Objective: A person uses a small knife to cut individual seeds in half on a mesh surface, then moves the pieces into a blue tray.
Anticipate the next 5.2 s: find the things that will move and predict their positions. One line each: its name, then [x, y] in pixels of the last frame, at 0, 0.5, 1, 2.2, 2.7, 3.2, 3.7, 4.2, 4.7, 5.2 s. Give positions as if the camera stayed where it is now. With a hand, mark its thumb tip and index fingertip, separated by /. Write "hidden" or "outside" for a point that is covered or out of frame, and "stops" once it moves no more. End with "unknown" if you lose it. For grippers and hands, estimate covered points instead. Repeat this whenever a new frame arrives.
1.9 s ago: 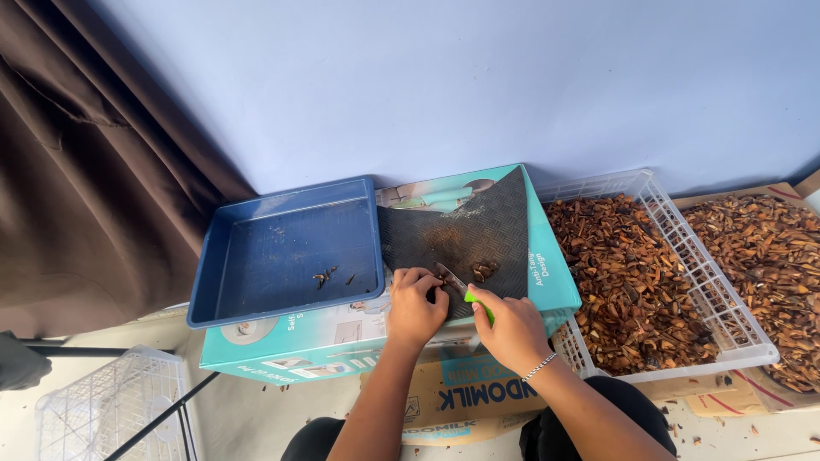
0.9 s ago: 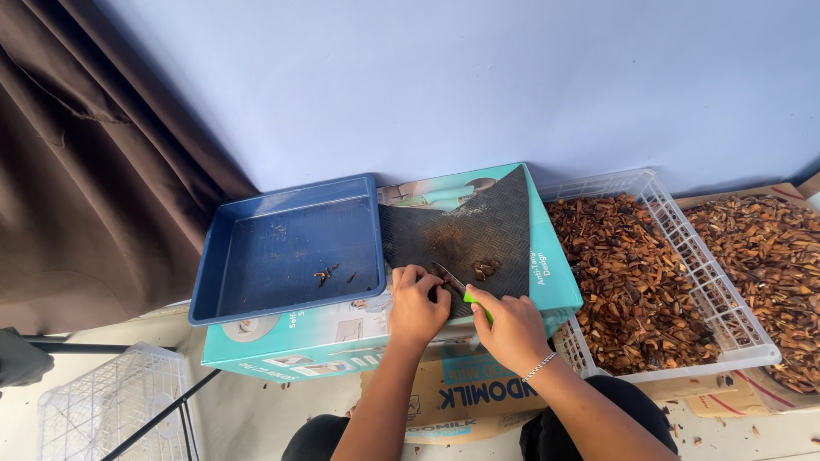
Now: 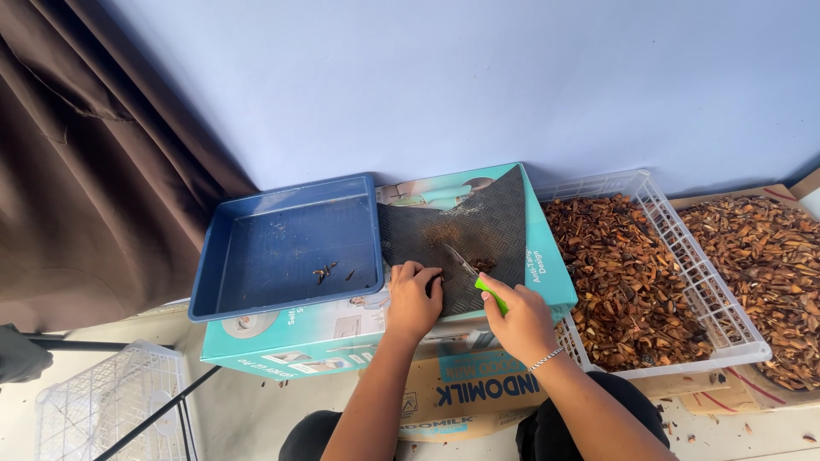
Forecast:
small green-handled knife: [475, 275] [475, 276] [474, 277] [481, 273] [502, 260] [500, 260] [497, 259] [472, 275] [466, 289] [467, 291]
brown seed: [441, 274] hidden hidden hidden hidden [319, 275] [319, 275] [319, 275] hidden hidden
brown seed: hidden hidden hidden hidden hidden [478, 270] [472, 271] [436, 274] stops
left hand: [435, 282]/[439, 275] [439, 281]/[431, 278] [435, 279]/[434, 281] [403, 256]/[401, 255] [355, 256]/[344, 268] [479, 285]/[472, 269] [474, 283]/[467, 268] [438, 288]/[437, 273] [444, 300]/[441, 282] [445, 300]/[440, 282]
right hand: [491, 294]/[482, 278] [490, 297]/[482, 279] [491, 296]/[481, 277] [494, 290]/[485, 269] [514, 277]/[510, 257] [511, 277]/[507, 257] [510, 277]/[504, 257] [490, 292]/[478, 272] [485, 301]/[472, 285] [485, 304]/[472, 290]

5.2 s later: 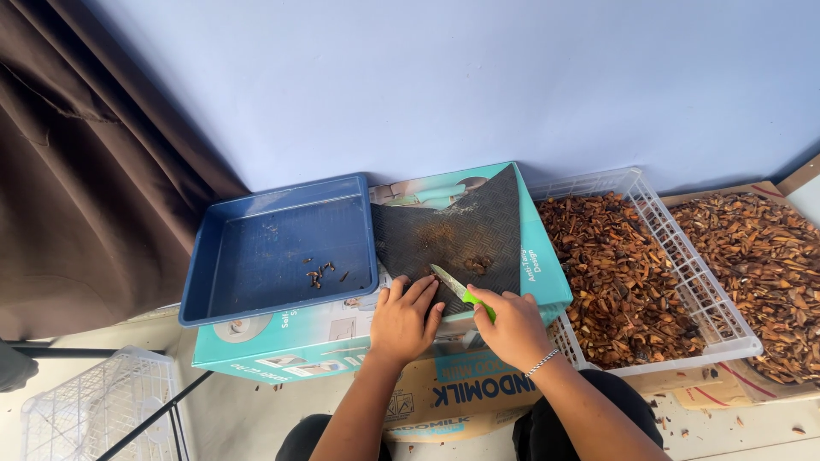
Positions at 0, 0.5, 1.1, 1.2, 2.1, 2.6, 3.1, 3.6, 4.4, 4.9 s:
small green-handled knife: [464, 293] [459, 293] [462, 292] [463, 294] [459, 289] [460, 292] [455, 293] [470, 285] [450, 295] [479, 272]
left hand: [442, 303]/[436, 284] [441, 302]/[437, 287] [441, 302]/[438, 286] [442, 302]/[438, 287] [442, 302]/[438, 287] [442, 302]/[438, 287] [443, 302]/[439, 288] [441, 302]/[437, 288] [441, 300]/[432, 281] [418, 299]/[433, 267]
right hand: [482, 306]/[468, 292] [474, 307]/[465, 295] [479, 305]/[467, 289] [479, 308]/[468, 291] [473, 307]/[464, 293] [476, 309]/[466, 294] [471, 307]/[460, 294] [486, 301]/[475, 284] [475, 313]/[458, 304] [491, 288]/[479, 273]

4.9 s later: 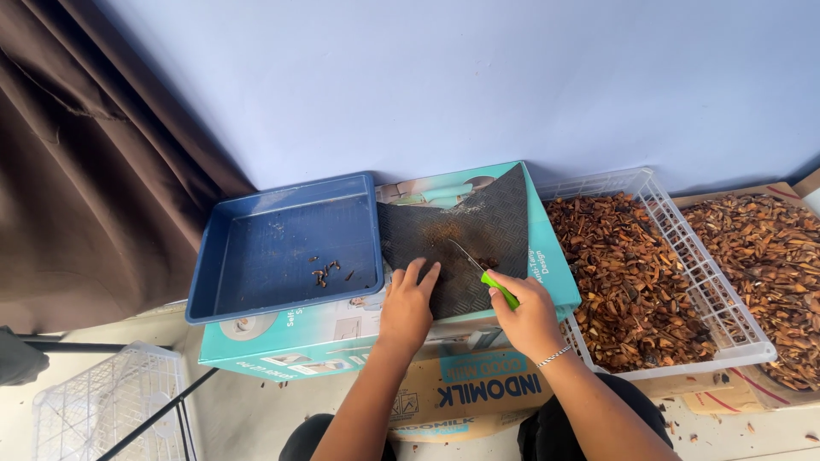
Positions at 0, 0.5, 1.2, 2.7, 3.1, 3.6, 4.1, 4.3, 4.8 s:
small green-handled knife: [484, 273] [481, 273] [480, 274] [510, 257] [510, 257] [478, 285] [474, 289] stops
brown seed: hidden hidden hidden [482, 264] [483, 269] [426, 276] [437, 283] stops
left hand: [422, 298]/[438, 267] [427, 286]/[431, 287] [431, 285]/[435, 285] [483, 278]/[476, 257] [480, 277]/[480, 272] [419, 285]/[423, 284] [436, 288]/[437, 282] stops
right hand: [496, 289]/[484, 274] [497, 288]/[490, 270] [494, 291]/[486, 276] [522, 275]/[518, 255] [522, 276]/[517, 256] [497, 296]/[485, 281] [492, 299]/[480, 287] stops

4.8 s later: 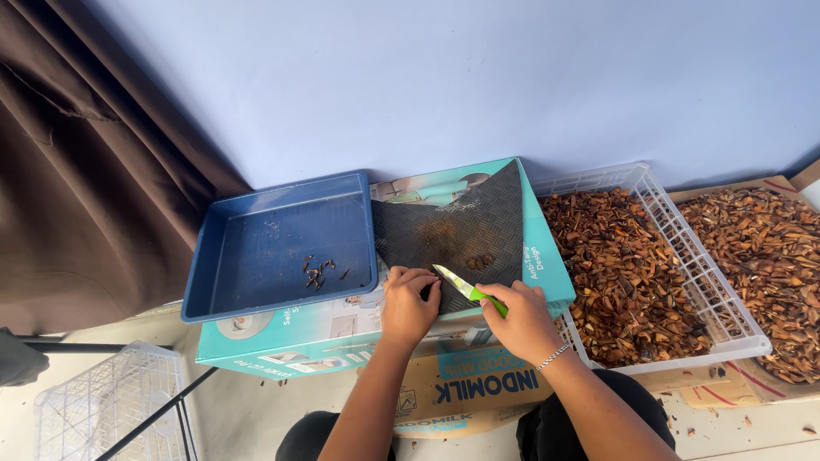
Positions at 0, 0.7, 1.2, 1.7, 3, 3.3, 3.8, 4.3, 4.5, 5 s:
left hand: [438, 285]/[438, 284] [437, 286]/[439, 285] [438, 287]/[438, 285] [437, 287]/[437, 286] [435, 292]/[439, 288] [433, 292]/[438, 289] [436, 293]/[438, 290] [432, 293]/[437, 290] [428, 293]/[433, 291] [420, 290]/[430, 274]
right hand: [488, 300]/[475, 288] [477, 300]/[469, 295] [481, 303]/[472, 295] [472, 301]/[463, 298] [475, 301]/[465, 296] [476, 302]/[468, 294] [470, 303]/[464, 302] [474, 300]/[467, 291] stops

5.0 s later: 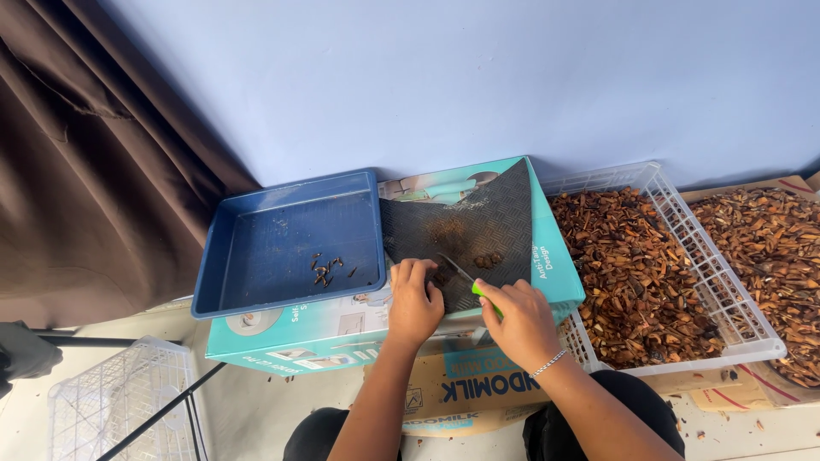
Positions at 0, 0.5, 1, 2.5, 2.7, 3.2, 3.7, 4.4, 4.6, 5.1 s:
small green-handled knife: [473, 282] [465, 284] [466, 286] [476, 286] [480, 281] [525, 248] [530, 250] [529, 253] [525, 253] [486, 277]
brown seed: [441, 273] [441, 281] [441, 283] [431, 278] [435, 281] [320, 271] [319, 278] hidden hidden hidden
brown seed: hidden hidden hidden hidden hidden hidden hidden [477, 270] [469, 272] [425, 265]
left hand: [426, 288]/[437, 272] [441, 287]/[444, 285] [443, 287]/[444, 288] [429, 281]/[427, 281] [434, 283]/[434, 284] [316, 264]/[314, 268] [426, 262]/[425, 256] [481, 278]/[475, 270] [472, 278]/[469, 273] [429, 267]/[431, 266]
right hand: [485, 299]/[476, 287] [479, 300]/[468, 289] [480, 301]/[468, 291] [490, 304]/[479, 295] [493, 294]/[481, 281] [537, 263]/[532, 250] [540, 264]/[535, 252] [539, 266]/[534, 255] [536, 268]/[532, 256] [500, 289]/[491, 278]

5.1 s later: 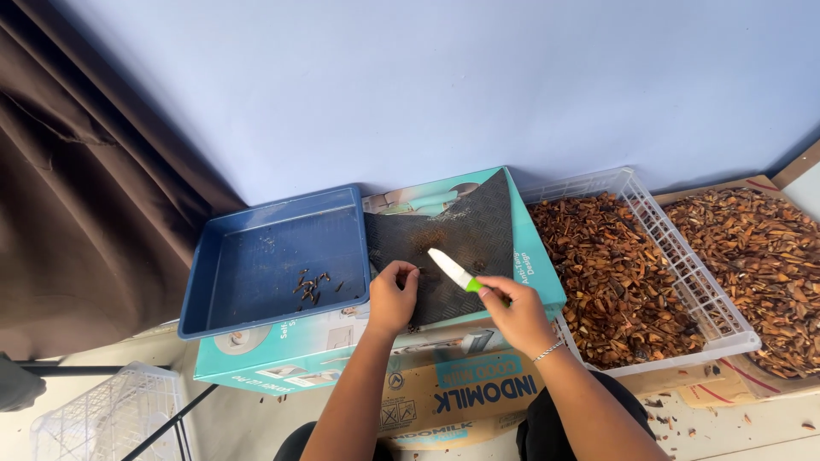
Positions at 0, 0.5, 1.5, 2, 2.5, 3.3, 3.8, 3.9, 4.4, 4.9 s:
small green-handled knife: [469, 282] [464, 292] [458, 295] [456, 296] [453, 290] [449, 291] [455, 296] [454, 296] [452, 295] [457, 289]
brown seed: [410, 273] [420, 275] [428, 278] stops
left hand: [414, 274]/[416, 274] [416, 276]/[418, 273] [429, 282]/[426, 278] stops
right hand: [483, 293]/[474, 282] [478, 301]/[470, 292] [469, 303]/[465, 296] [467, 307]/[459, 304] [464, 302]/[455, 296] [459, 304]/[452, 295] [468, 308]/[460, 299] [467, 308]/[459, 300] [462, 307]/[455, 303] [468, 303]/[460, 293]

